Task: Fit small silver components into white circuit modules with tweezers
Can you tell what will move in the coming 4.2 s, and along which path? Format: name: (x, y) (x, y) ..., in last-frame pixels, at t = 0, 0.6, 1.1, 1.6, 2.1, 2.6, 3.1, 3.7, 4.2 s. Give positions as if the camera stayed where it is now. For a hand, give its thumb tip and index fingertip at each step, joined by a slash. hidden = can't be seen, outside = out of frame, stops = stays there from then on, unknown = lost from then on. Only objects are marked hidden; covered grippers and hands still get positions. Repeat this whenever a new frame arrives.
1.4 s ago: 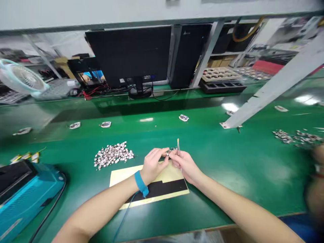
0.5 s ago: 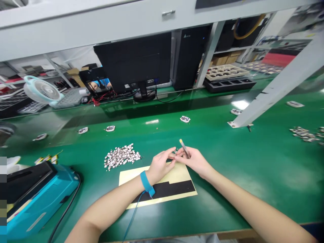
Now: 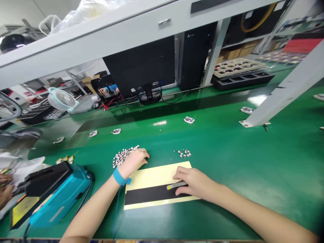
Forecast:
metal tweezers with white tips: (177, 185) (171, 194) (178, 176) (194, 150) (193, 150) (186, 153) (185, 155) (184, 154) (190, 150)
small silver component: hidden (169, 154) (176, 155) (180, 159) (180, 160) (177, 160) (179, 162) stops
left hand: (147, 160)/(149, 160) (168, 150)/(169, 152) (175, 153)/(176, 154) (182, 162)/(179, 156) (182, 164)/(180, 160) (178, 162)/(175, 155) (180, 165)/(178, 158) (179, 166)/(180, 157) (179, 167)/(177, 158)
right hand: (176, 193)/(174, 180) (181, 187)/(176, 187) (178, 179)/(181, 180) (180, 155)/(183, 148) (181, 156)/(182, 147) (179, 160)/(182, 164) (179, 162)/(183, 166) (181, 166)/(182, 166) (181, 164)/(186, 164)

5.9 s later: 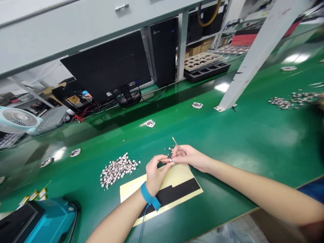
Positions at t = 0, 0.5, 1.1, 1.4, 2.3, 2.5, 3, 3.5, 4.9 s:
metal tweezers with white tips: (178, 146) (183, 138) (172, 186) (175, 179) (177, 174) (179, 151) (176, 152) (179, 147) (179, 189)
small silver component: (172, 161) (177, 149) hidden hidden hidden hidden hidden hidden hidden
small silver component: hidden hidden (162, 159) (168, 157) (168, 156) (170, 158) (171, 160) (173, 160) hidden
left hand: (172, 162)/(166, 157) (161, 163)/(164, 153) (159, 160)/(166, 159) (168, 158)/(171, 154) (167, 156)/(166, 149) (169, 159)/(165, 148) (171, 162)/(167, 150) (173, 163)/(170, 153) (166, 153)/(168, 150)
right hand: (171, 158)/(174, 157) (177, 151)/(179, 147) (177, 189)/(174, 183) (181, 179)/(178, 176) (179, 176)/(183, 177) (173, 158)/(176, 160) (172, 159)/(174, 163) (172, 158)/(177, 161) (187, 184)/(181, 185)

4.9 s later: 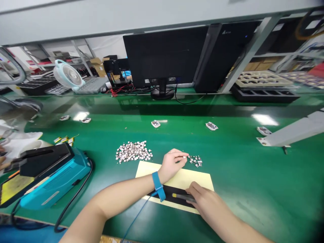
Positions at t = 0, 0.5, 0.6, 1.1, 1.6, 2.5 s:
metal tweezers with white tips: (183, 197) (190, 188) (197, 169) (203, 163) (208, 158) (250, 164)
white circuit module: (156, 124) (156, 124) (156, 124) (156, 124) (156, 124) (145, 124)
small silver component: (186, 157) (187, 158) (187, 159) (192, 166) (193, 165) hidden
left hand: (186, 158)/(189, 156) (186, 159)/(191, 156) (188, 162)/(191, 155) (190, 167)/(195, 161) (192, 168)/(193, 161) (149, 120)/(149, 117)
right hand: (194, 197)/(188, 195) (191, 191)/(193, 192) (192, 175)/(195, 179) (193, 167)/(195, 171) (194, 164)/(198, 167) (239, 154)/(248, 166)

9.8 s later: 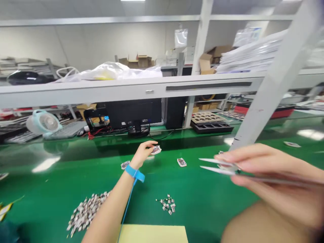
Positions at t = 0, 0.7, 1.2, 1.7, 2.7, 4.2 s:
metal tweezers with white tips: (263, 177) (221, 159) (209, 175) (205, 184) (205, 181) (213, 186)
white circuit module: (155, 150) (170, 162) (164, 155) (166, 159) (173, 167) (172, 175)
left hand: (155, 146)/(158, 144) (174, 173)/(177, 151) (167, 165)/(165, 140) (167, 167)/(169, 145) (177, 183)/(163, 177) (179, 195)/(172, 185)
right hand: (232, 176)/(235, 173) (190, 159)/(195, 156) (201, 172)/(190, 175) (203, 191)/(184, 181) (199, 188)/(198, 179) unknown

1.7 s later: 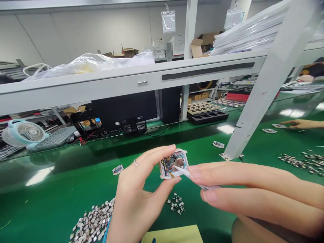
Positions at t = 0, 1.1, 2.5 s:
white circuit module: (174, 165) (185, 176) (186, 187)
left hand: (175, 175)/(176, 148) (195, 198)/(176, 196) (201, 218)/(193, 209)

